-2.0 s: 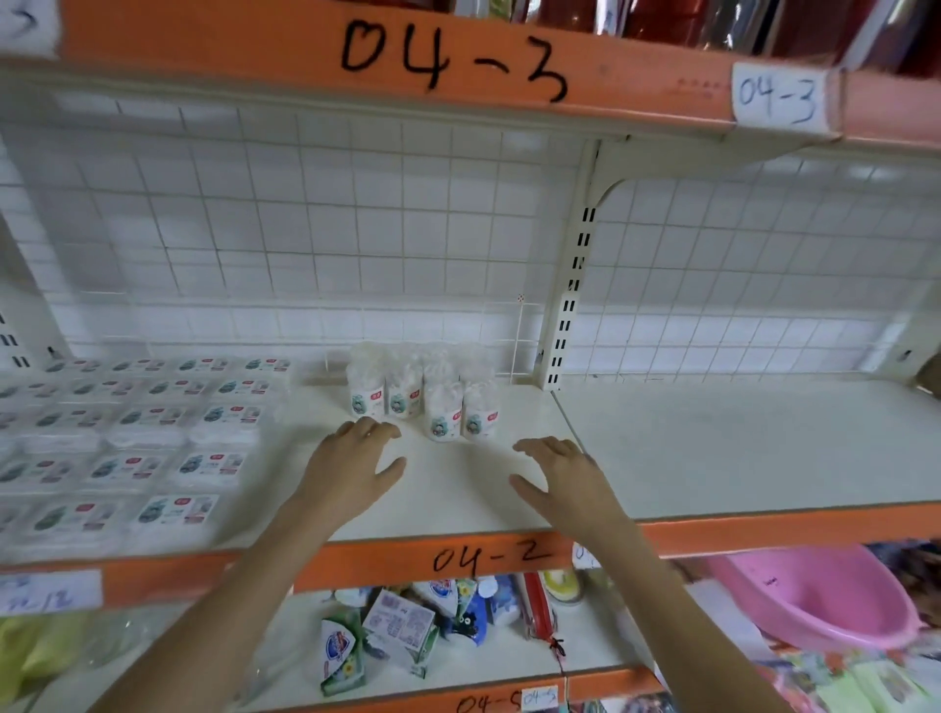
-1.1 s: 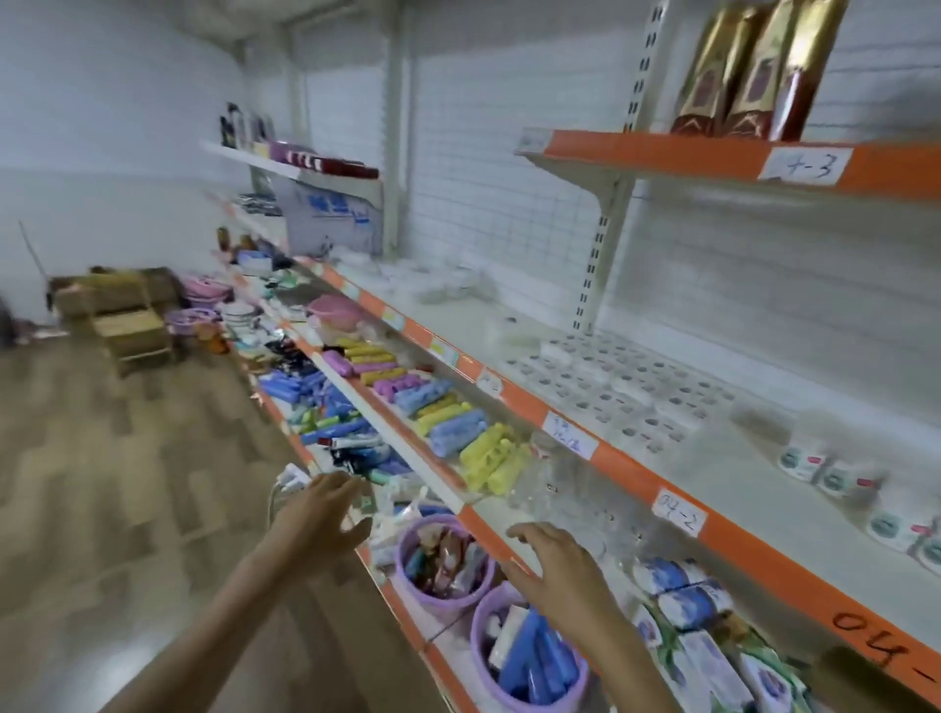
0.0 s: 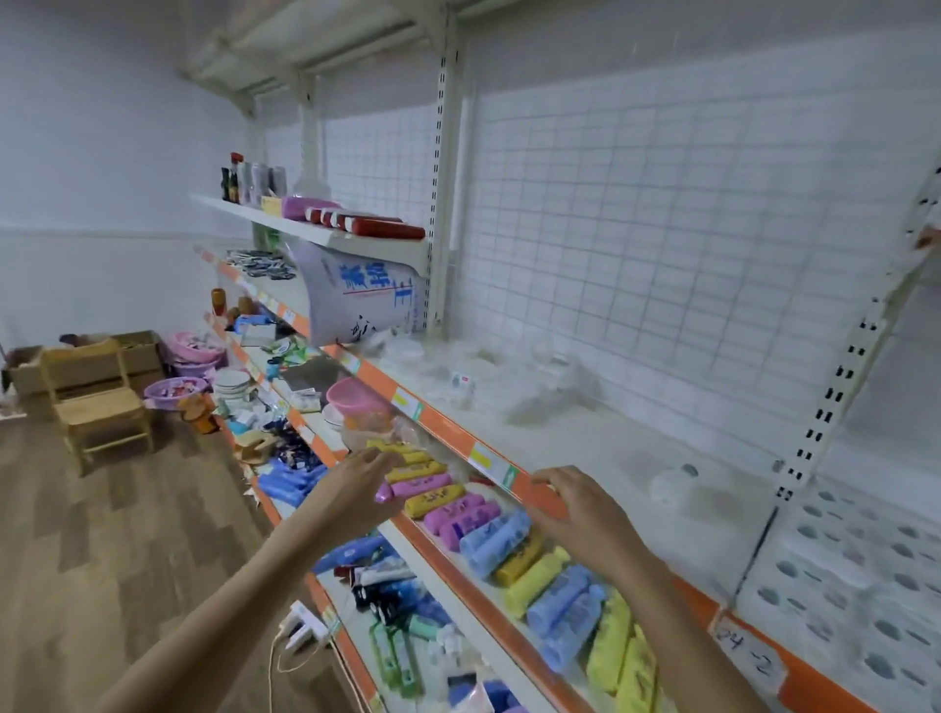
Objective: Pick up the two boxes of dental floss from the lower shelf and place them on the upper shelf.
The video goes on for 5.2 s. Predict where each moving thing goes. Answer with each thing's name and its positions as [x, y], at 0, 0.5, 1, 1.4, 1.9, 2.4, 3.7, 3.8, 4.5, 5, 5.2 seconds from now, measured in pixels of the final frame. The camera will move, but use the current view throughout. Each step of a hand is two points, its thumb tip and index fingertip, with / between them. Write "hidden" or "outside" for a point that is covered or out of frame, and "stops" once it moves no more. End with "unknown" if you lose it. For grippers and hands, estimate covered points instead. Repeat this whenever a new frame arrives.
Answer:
clear dental floss box: hidden hidden [494, 396] [486, 389] [493, 377] [492, 380] [554, 454] [573, 492] outside outside outside
clear dental floss box: hidden hidden hidden [511, 386] [528, 381] [535, 393] [623, 590] [667, 687] outside outside outside
left hand: [406, 489]/[406, 452] [454, 387]/[455, 361] [483, 404]/[508, 381] [469, 390]/[495, 383] [497, 360]/[499, 367] [474, 397]/[500, 369] [522, 457]/[573, 444] [536, 494]/[597, 477] outside/[834, 662] outside outside
right hand: [529, 504]/[528, 475] [529, 398]/[529, 379] [523, 408]/[509, 377] [513, 403]/[511, 379] [549, 384]/[543, 378] [526, 416]/[552, 395] [610, 649]/[694, 610] outside outside outside outside

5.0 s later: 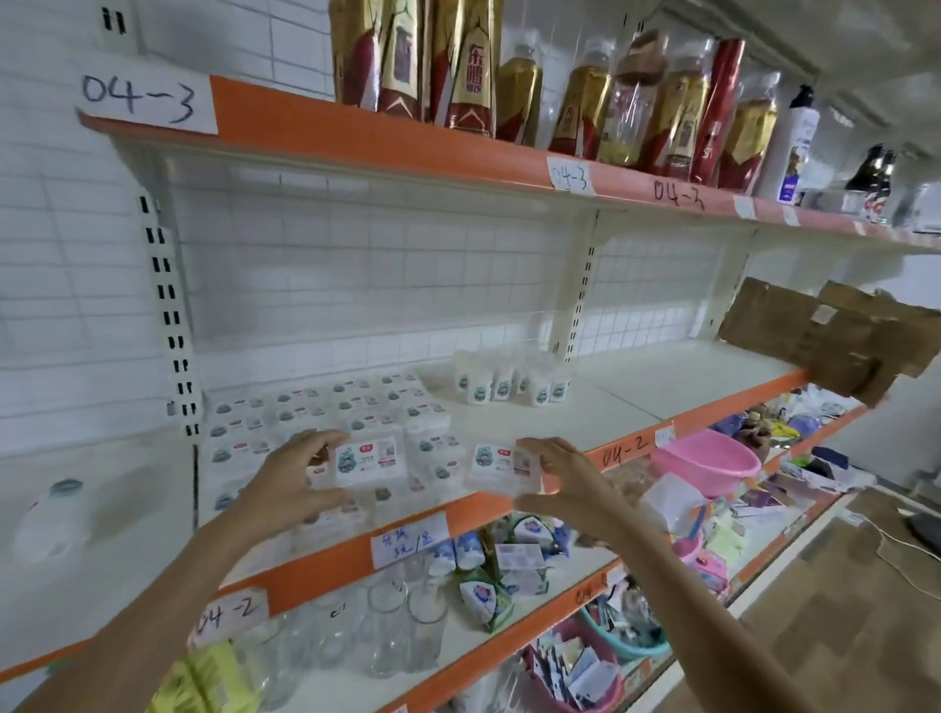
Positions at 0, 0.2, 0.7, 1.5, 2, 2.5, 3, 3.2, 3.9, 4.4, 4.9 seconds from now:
clear dental floss box: [366, 460] [364, 446] [386, 450] stops
clear dental floss box: [503, 466] [486, 440] [447, 429] [441, 432] stops
left hand: [349, 494]/[351, 432] [345, 476]/[352, 420] [376, 472]/[363, 426] [383, 465]/[350, 436] [390, 462]/[364, 446] [409, 525]/[386, 514] outside outside unknown
right hand: [512, 501]/[515, 438] [497, 468]/[496, 416] [462, 450]/[446, 408] [456, 447]/[446, 414] [453, 448]/[445, 414] [512, 463]/[497, 443] [580, 622]/[550, 594] outside/[479, 707] unknown

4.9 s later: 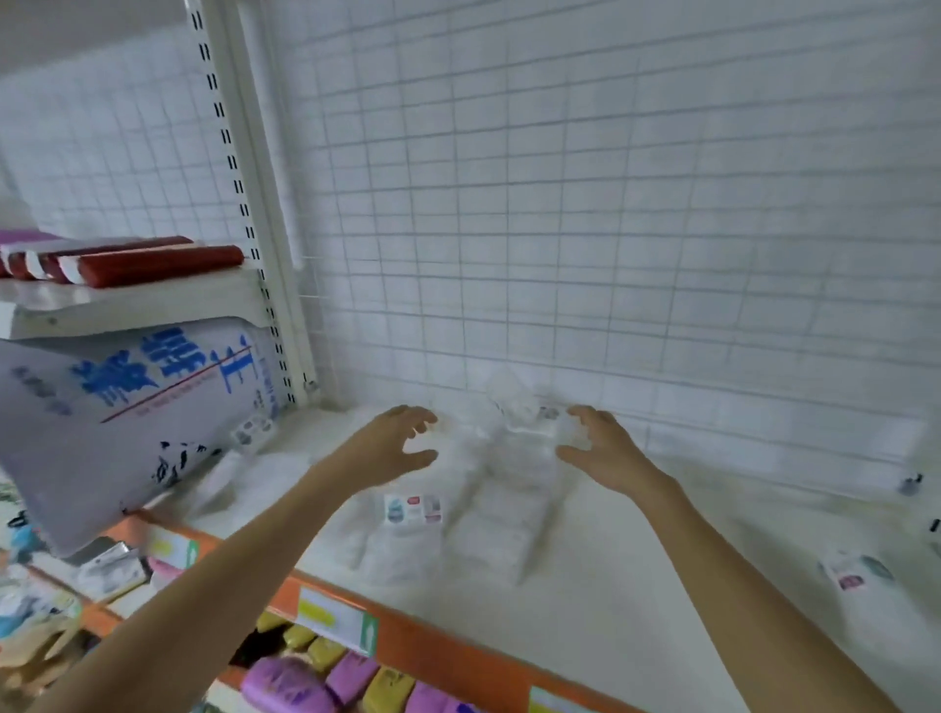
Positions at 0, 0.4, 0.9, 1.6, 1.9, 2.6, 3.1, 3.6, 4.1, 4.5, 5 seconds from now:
clear dental floss box: hidden [471, 411] [469, 418] [474, 419] [459, 439] [463, 432] [584, 503] outside outside outside outside
clear dental floss box: hidden [538, 422] [529, 423] [537, 438] [543, 441] [571, 470] [800, 695] hidden hidden hidden outside
left hand: [436, 451]/[434, 418] [465, 431]/[460, 391] [465, 429]/[469, 402] [460, 405]/[460, 408] [446, 420]/[450, 422] [439, 453]/[450, 409] [549, 533]/[577, 462] outside outside outside outside
right hand: [556, 449]/[567, 410] [540, 438]/[547, 415] [524, 446]/[531, 416] [538, 469]/[552, 436] [539, 466]/[559, 429] [564, 502]/[599, 456] outside/[864, 686] unknown

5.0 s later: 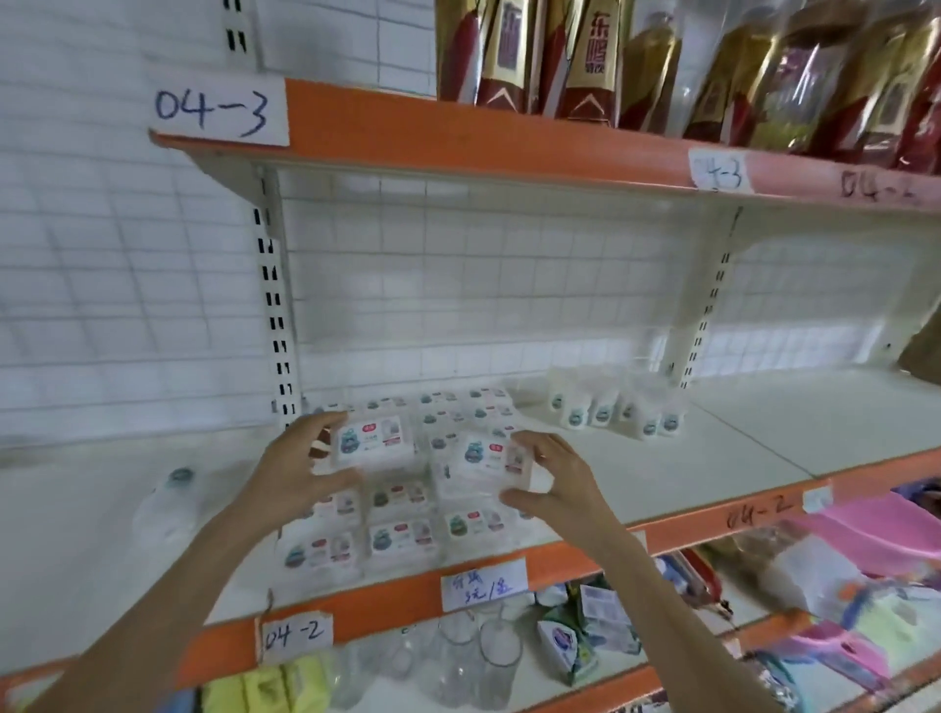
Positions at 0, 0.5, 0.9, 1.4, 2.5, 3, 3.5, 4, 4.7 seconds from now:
clear dental floss box: [369, 440] [299, 492] [307, 502] [319, 499] [329, 486] [329, 486] [329, 486] [329, 486] hidden
clear dental floss box: [490, 459] [413, 478] [395, 478] [400, 484] [399, 486] [399, 486] [399, 486] [399, 486] hidden
left hand: [359, 473]/[350, 416] [300, 525]/[266, 469] [304, 534]/[275, 481] [315, 523]/[287, 476] [381, 524]/[368, 502] [380, 544]/[373, 477] [354, 532]/[337, 482] outside unknown
right hand: [500, 494]/[508, 435] [428, 501]/[421, 445] [409, 493]/[406, 447] [410, 502]/[406, 463] [475, 500]/[481, 454] [474, 506]/[478, 455] [468, 502]/[467, 454] outside outside

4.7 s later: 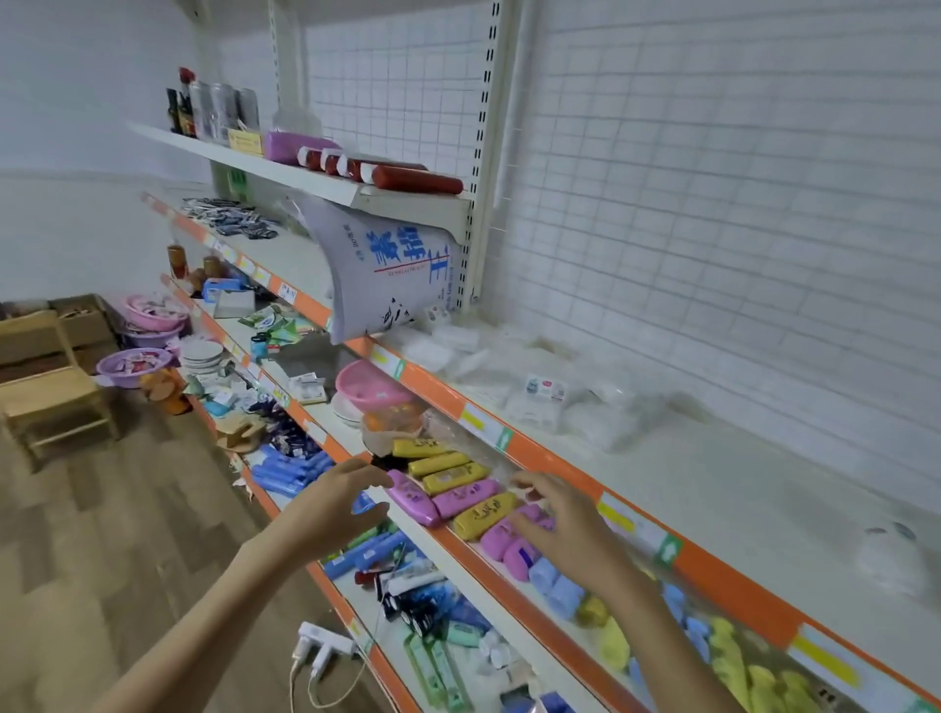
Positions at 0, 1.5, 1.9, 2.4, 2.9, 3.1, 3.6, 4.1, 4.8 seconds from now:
clear dental floss box: hidden [472, 337] [476, 339] [506, 316] [633, 386] [689, 472] outside outside outside
clear dental floss box: hidden [510, 344] [520, 342] [550, 329] [702, 438] [776, 586] outside hidden hidden
left hand: [390, 500]/[400, 479] [471, 320]/[474, 325] [471, 351]/[480, 327] [495, 329]/[510, 300] [609, 396]/[648, 363] [650, 481]/[720, 457] outside outside outside
right hand: [506, 511]/[502, 476] [513, 336]/[516, 340] [527, 338]/[529, 329] [548, 346]/[565, 316] [684, 474]/[746, 430] [730, 619]/[856, 608] outside unknown

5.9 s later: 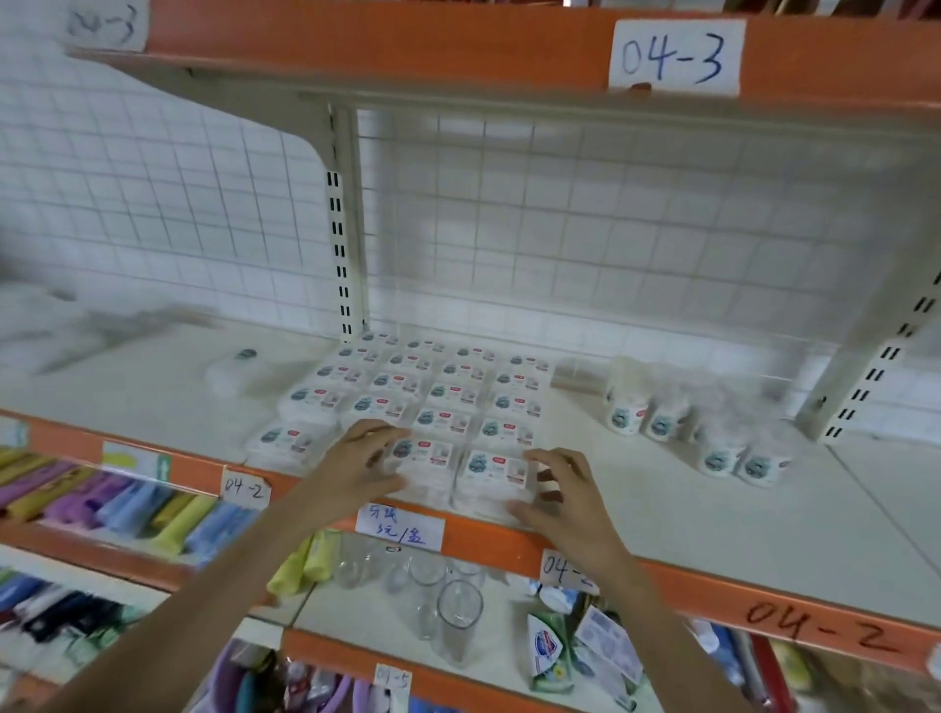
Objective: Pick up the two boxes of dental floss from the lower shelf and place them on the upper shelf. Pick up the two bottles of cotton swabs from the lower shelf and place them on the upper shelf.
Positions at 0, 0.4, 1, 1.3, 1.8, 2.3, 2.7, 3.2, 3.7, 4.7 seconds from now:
round cotton swab bottle: [232, 372] [232, 372] [232, 372] [232, 372] [232, 372] [232, 372] [232, 372] [232, 372] [232, 372] [188, 314]
left hand: [412, 486]/[413, 429] [415, 496]/[414, 434] [415, 479]/[411, 436] [417, 477]/[416, 428] outside outside outside outside outside/[15, 335] [102, 298]/[117, 281]
right hand: [507, 505]/[518, 457] [505, 511]/[521, 456] [500, 496]/[516, 460] [500, 505]/[524, 450] outside outside outside outside [232, 367]/[199, 343] [156, 316]/[187, 302]

